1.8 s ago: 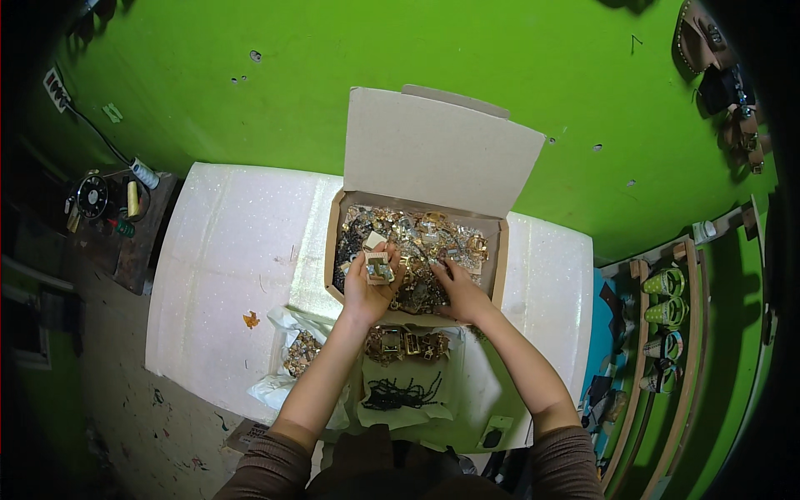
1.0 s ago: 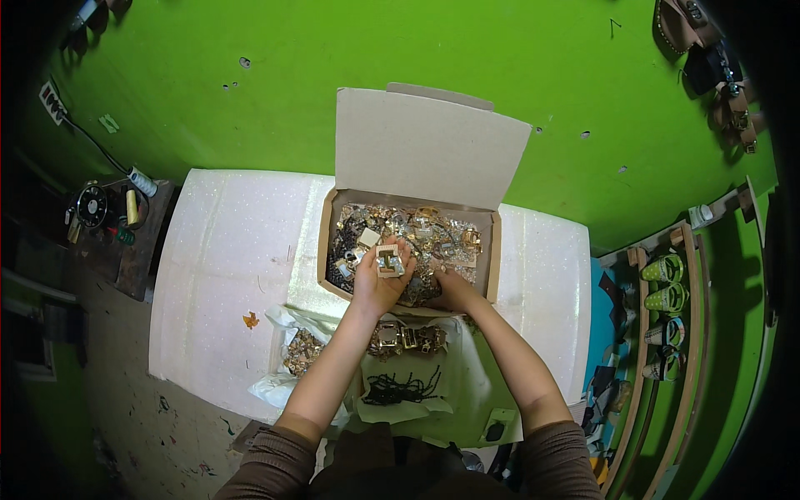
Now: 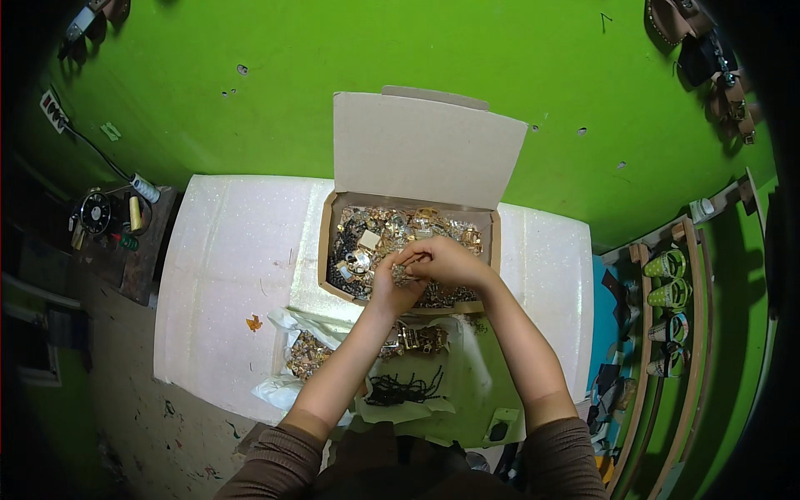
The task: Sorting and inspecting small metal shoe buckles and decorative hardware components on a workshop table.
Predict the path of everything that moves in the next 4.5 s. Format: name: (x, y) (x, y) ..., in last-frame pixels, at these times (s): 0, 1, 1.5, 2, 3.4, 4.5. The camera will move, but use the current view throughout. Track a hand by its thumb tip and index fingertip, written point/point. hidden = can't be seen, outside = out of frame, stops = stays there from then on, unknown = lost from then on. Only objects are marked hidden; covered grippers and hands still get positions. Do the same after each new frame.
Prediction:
gold H-shaped buckle: (396, 264) (406, 266) (405, 266) (406, 266) hidden (279, 349)
handful of small metal hardware: (401, 275) (403, 280) (401, 281) (400, 279) (409, 265) (282, 365)
left hand: (400, 252)/(415, 245) (398, 254)/(408, 246) (398, 254)/(408, 247) (397, 254)/(408, 246) (398, 244)/(409, 238) (271, 345)/(278, 334)
right hand: (413, 270)/(407, 263) (427, 308)/(448, 288) (429, 302)/(444, 296) (435, 307)/(443, 302) (429, 262)/(405, 249) (347, 372)/(344, 341)

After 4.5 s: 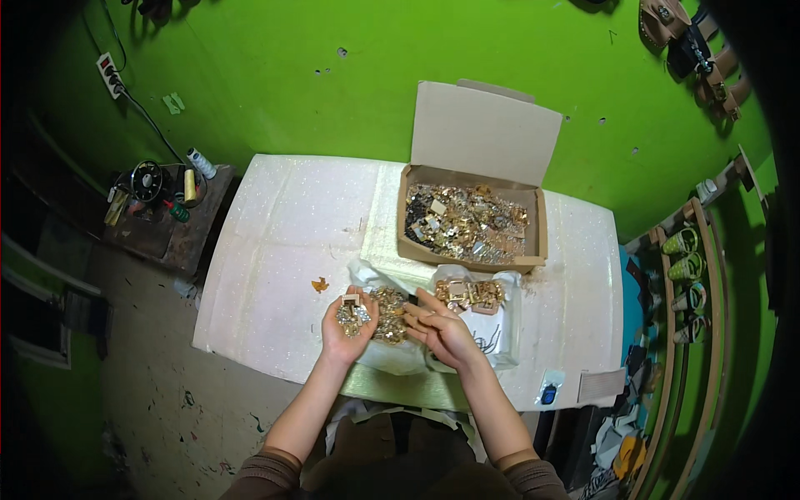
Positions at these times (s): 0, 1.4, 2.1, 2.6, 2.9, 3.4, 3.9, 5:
gold H-shaped buckle: (351, 302) (385, 301) (365, 326) (400, 307) (398, 310) (401, 306) (464, 283) (459, 284)
handful of small metal hardware: (352, 319) (377, 317) (376, 313) (374, 320) (373, 321) (378, 319) stops
left hand: (344, 299)/(352, 288) (378, 293)/(393, 288) (373, 295)/(387, 288) (371, 299)/(386, 291) (371, 299)/(384, 292) (376, 296)/(387, 291) (384, 294)/(392, 291) (382, 294)/(400, 286)
right hand: (423, 317)/(417, 293) (390, 310)/(390, 312) (382, 331)/(381, 324) (405, 318)/(402, 317) (403, 322)/(403, 322) (414, 318)/(409, 314) (477, 292)/(470, 291) (398, 316)/(404, 318)

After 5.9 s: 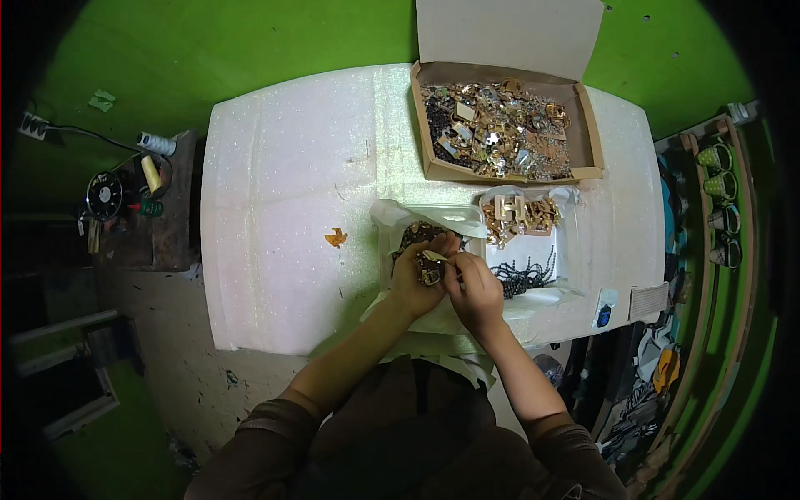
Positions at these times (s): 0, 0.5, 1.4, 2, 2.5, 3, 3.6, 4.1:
square cream metal buckle: (434, 256) (442, 254) (444, 263) (458, 244) (455, 247) (454, 250) (447, 252) (443, 255)
handful of small metal hardware: (430, 270) (429, 270) (419, 277) (423, 275) (419, 276) (418, 279) (412, 274) (413, 273)
left hand: (424, 246)/(440, 236) (424, 243)/(442, 232) (417, 253)/(435, 239) (420, 251)/(440, 238) (417, 252)/(437, 239) (416, 253)/(434, 240) (409, 251)/(428, 236) (408, 250)/(428, 236)
right hand: (453, 267)/(456, 259) (461, 265)/(466, 255) (455, 274)/(459, 265) (472, 257)/(475, 245) (467, 255)/(468, 243) (464, 256)/(466, 246) (458, 260)/(459, 245) (450, 266)/(455, 250)

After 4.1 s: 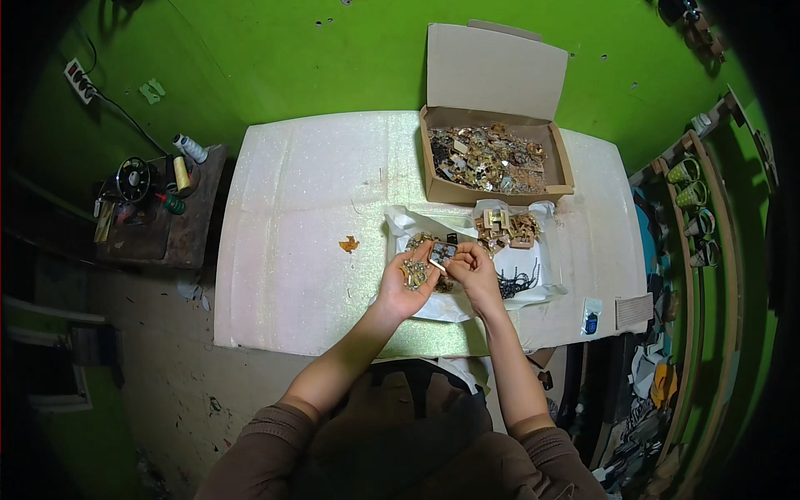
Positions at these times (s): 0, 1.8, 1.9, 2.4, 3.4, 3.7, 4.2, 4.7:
square cream metal buckle: (441, 255) (440, 255) (446, 255) (474, 248) (506, 221) (509, 224) stops
handful of small metal hardware: (415, 274) (416, 278) (415, 279) (416, 273) (434, 281) (440, 283) (445, 292) (416, 283)
right hand: (447, 263)/(452, 251) (452, 262)/(456, 245) (461, 256)/(459, 243) (483, 255)/(485, 236) (505, 232)/(510, 222) (508, 235)/(512, 225) (478, 295)/(473, 280) (461, 279)/(458, 268)

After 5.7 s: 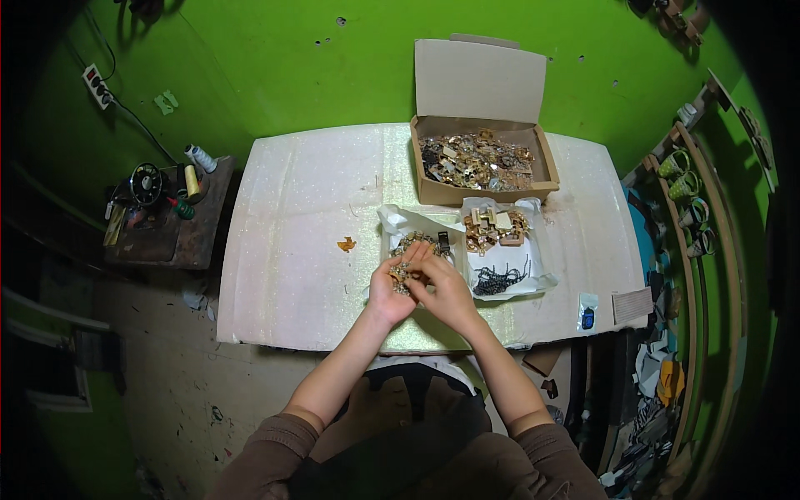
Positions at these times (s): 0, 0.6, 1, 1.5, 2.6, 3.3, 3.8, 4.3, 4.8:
handful of small metal hardware: hidden (393, 268) (410, 252) (424, 265) (425, 265) hidden hidden hidden hidden
right hand: (412, 284)/(414, 271) (425, 258)/(424, 252) (443, 248)/(436, 247) (434, 246)/(424, 244) (444, 260)/(435, 237) (414, 271)/(407, 252) (374, 249)/(369, 239) (375, 241)/(377, 241) (359, 248)/(361, 244)

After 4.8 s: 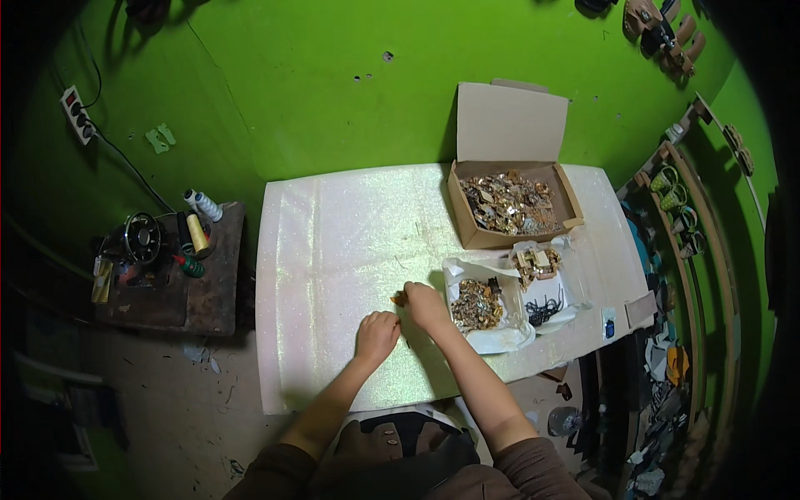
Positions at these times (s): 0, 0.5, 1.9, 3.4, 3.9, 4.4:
left hand: (399, 325)/(397, 321) (460, 307)/(457, 294) (529, 267)/(529, 261) (536, 203)/(523, 198) (535, 207)/(519, 200) (507, 196)/(521, 187)
right hand: (410, 299)/(411, 294) (493, 285)/(490, 281) (536, 290)/(528, 287) (522, 206)/(515, 199) (523, 208)/(518, 201) (533, 201)/(523, 196)

